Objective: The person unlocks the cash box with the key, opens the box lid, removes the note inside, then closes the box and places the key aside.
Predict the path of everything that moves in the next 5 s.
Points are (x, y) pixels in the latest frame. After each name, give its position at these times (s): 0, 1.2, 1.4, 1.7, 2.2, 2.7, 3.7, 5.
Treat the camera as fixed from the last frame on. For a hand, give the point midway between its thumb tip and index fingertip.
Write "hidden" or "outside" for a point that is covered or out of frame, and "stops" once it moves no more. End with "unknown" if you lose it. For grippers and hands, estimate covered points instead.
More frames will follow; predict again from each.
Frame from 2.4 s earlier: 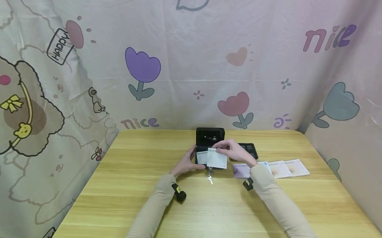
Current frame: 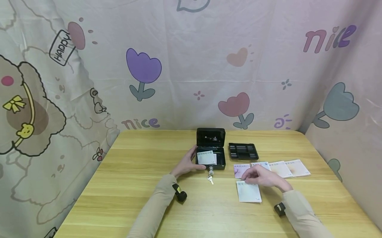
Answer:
right hand: (242, 184) (242, 180) (241, 178) (237, 174) (226, 164) (214, 157) (202, 155) (201, 157)

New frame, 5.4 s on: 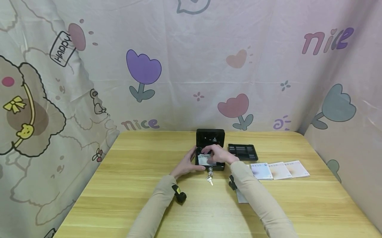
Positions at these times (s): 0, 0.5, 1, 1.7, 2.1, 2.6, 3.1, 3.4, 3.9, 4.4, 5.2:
pale green banknote: (205, 160) (207, 159) (208, 159) (210, 156) (217, 158) (229, 165) (246, 173) (257, 177) (268, 184) (270, 189) (270, 192)
right hand: (201, 158) (202, 157) (202, 155) (203, 149) (209, 150) (221, 157) (238, 165) (249, 168) (260, 175) (263, 181) (263, 184)

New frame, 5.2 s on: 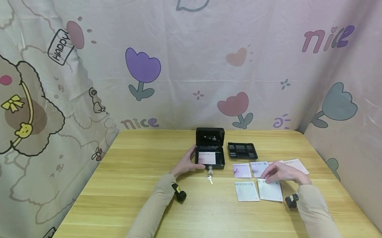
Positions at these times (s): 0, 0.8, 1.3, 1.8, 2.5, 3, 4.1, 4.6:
right hand: (262, 183) (262, 183) (262, 178) (257, 171) (236, 162) (220, 156) (205, 155) (204, 157)

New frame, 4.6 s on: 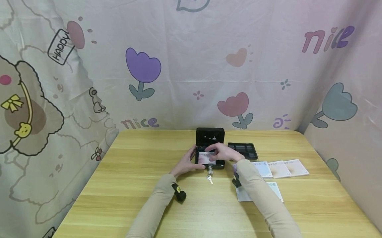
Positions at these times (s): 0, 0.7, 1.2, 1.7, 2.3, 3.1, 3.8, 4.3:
pink banknote: (207, 159) (206, 159) (206, 158) (207, 158) (207, 157) (208, 155) (212, 153) (224, 154)
right hand: (204, 157) (203, 157) (203, 156) (202, 153) (202, 153) (203, 149) (206, 146) (219, 146)

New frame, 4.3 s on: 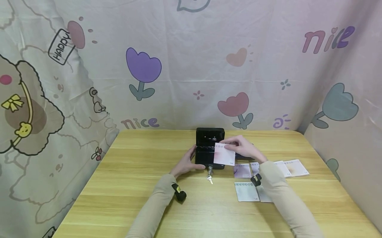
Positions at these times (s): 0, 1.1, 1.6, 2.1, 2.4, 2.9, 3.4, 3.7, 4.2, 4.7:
pink banknote: (224, 154) (275, 171) (289, 179) (291, 186) stops
right hand: (219, 146) (267, 163) (282, 172) (285, 179) (286, 181) (286, 180) (283, 172) (274, 162) (262, 155) (251, 151)

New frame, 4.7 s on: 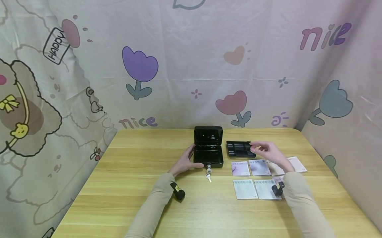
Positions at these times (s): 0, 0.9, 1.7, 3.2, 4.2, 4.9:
right hand: (249, 149) (237, 144) (235, 145) (235, 152) stops

